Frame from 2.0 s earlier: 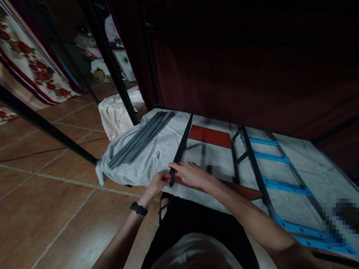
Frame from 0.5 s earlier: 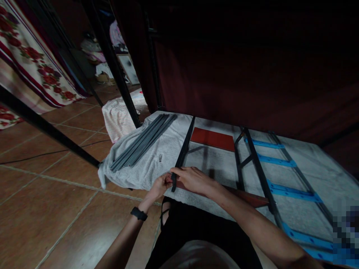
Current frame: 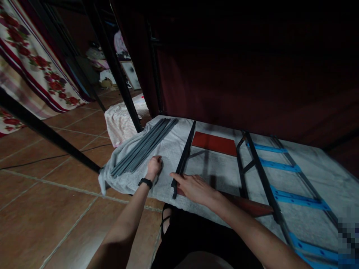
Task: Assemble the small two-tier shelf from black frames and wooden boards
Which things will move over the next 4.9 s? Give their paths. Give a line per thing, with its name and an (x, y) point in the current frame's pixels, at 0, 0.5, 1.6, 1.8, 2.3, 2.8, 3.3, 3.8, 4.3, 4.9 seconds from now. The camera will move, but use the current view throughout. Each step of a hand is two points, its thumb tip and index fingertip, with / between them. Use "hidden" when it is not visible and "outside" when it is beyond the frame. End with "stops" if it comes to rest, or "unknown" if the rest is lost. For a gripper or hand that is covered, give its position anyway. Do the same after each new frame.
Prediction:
small metal screw: hidden (163, 172) (170, 179) (171, 180) stops
left hand: (161, 162)/(162, 160) (162, 169)/(161, 168) unknown
right hand: (179, 187)/(171, 180) (181, 187)/(172, 175) (183, 186)/(177, 171) (182, 185)/(179, 174) (181, 184)/(179, 183) stops

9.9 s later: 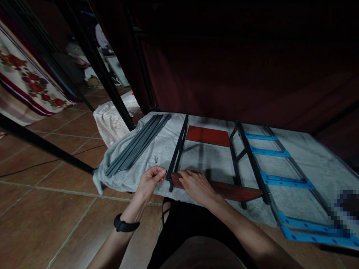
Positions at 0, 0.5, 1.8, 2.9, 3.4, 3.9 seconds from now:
black metal side frame: (179, 149) (179, 149) (179, 149) (182, 142) stops
reddish-brown wooden board: (218, 188) (217, 188) (218, 189) (207, 183) (211, 185) (210, 184)
left hand: (168, 171)/(165, 175) (169, 171)/(165, 175) (168, 172)/(164, 180) (168, 173)/(165, 176) (171, 169)/(167, 168) (170, 167)/(172, 171)
right hand: (181, 178)/(178, 178) (181, 179)/(179, 179) (181, 179)/(181, 180) (213, 178)/(207, 173) (270, 192)/(265, 194) (269, 188)/(267, 197)

